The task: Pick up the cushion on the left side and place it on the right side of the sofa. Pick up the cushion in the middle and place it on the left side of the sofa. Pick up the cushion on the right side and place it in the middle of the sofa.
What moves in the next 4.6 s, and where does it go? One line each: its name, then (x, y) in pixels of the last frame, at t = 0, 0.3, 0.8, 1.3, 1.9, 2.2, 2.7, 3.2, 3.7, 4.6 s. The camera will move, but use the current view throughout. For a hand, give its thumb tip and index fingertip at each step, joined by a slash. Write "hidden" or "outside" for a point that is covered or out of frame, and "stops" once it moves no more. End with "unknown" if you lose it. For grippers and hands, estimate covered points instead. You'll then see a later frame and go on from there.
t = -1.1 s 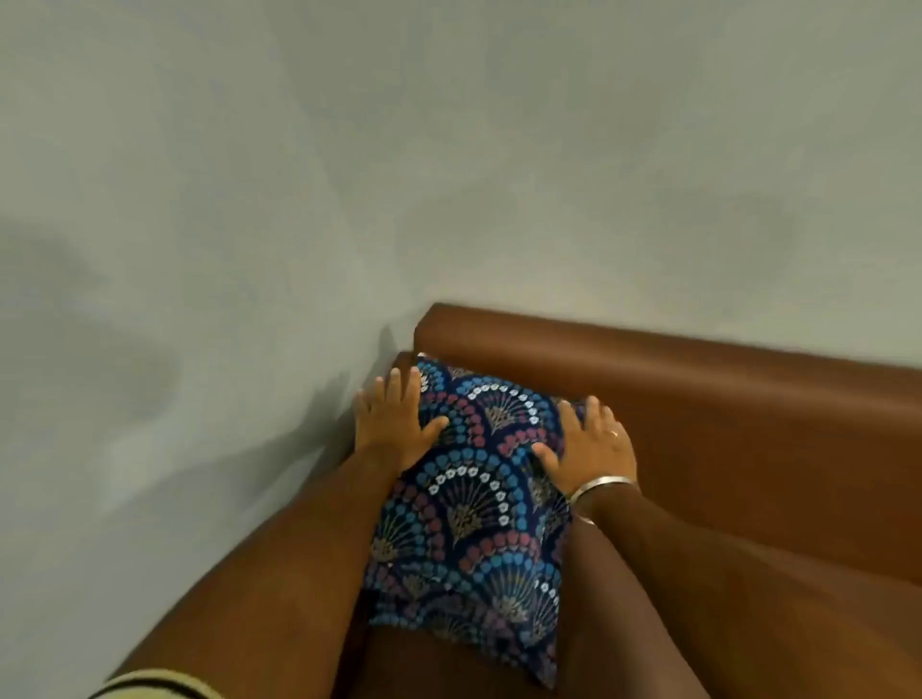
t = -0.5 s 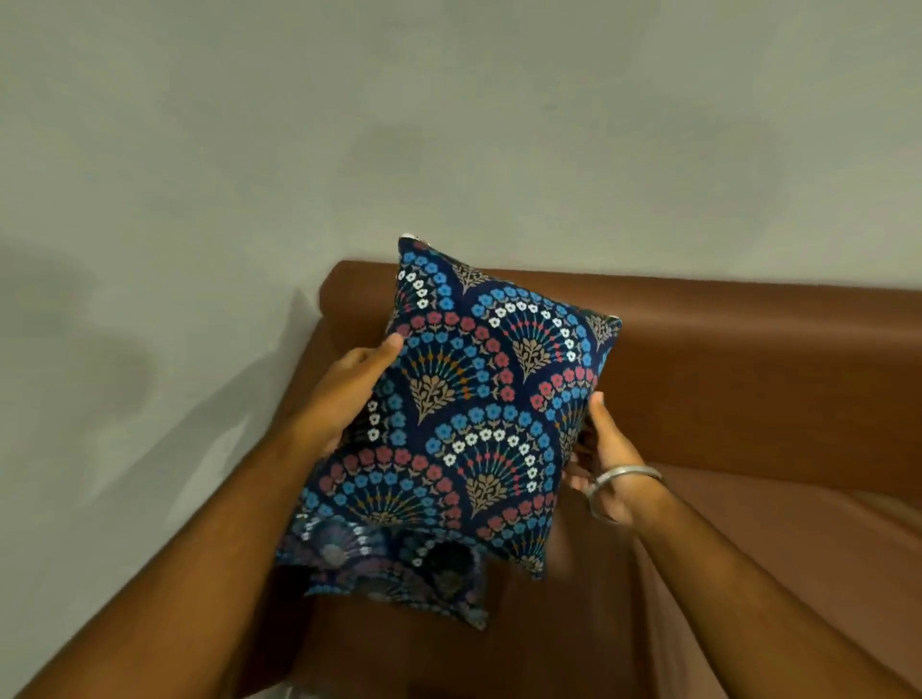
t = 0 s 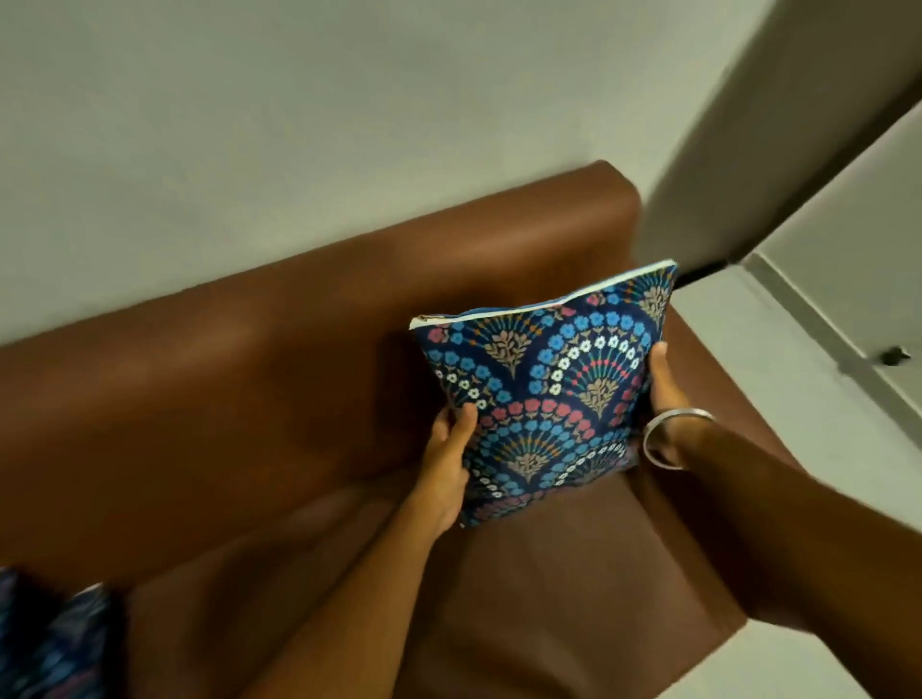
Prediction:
navy fan-patterned cushion: (547, 396) (585, 384) (481, 476) (481, 476) (481, 476) (481, 476) (481, 476) (481, 476) (481, 476) (574, 387)
navy fan-patterned cushion: (43, 649) (43, 649) (43, 649) outside (290, 509) (285, 518) stops
left hand: (486, 409)/(472, 394) (547, 388)/(508, 377) outside outside (159, 578)/(156, 562) outside outside outside outside (493, 373)/(516, 400)
right hand: (657, 338)/(609, 364) (667, 353)/(639, 364) outside/(140, 677) outside (349, 457)/(382, 433) (249, 663)/(291, 637) outside outside outside (654, 346)/(647, 353)

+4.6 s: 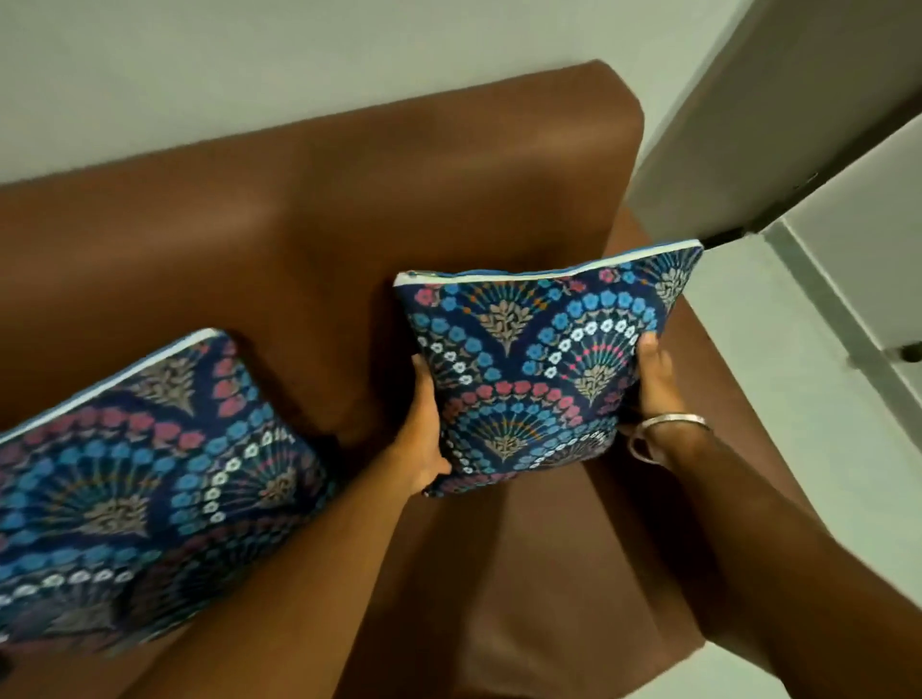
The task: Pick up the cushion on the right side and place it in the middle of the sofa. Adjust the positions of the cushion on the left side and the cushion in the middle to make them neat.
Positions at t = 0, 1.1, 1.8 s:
navy fan-patterned cushion: (536, 372) (473, 408) (473, 408)
navy fan-patterned cushion: (137, 497) (136, 508) (185, 481)
left hand: (423, 351)/(465, 380) outside outside
right hand: (639, 330)/(633, 336) (236, 437)/(284, 418) (227, 566)/(293, 540)

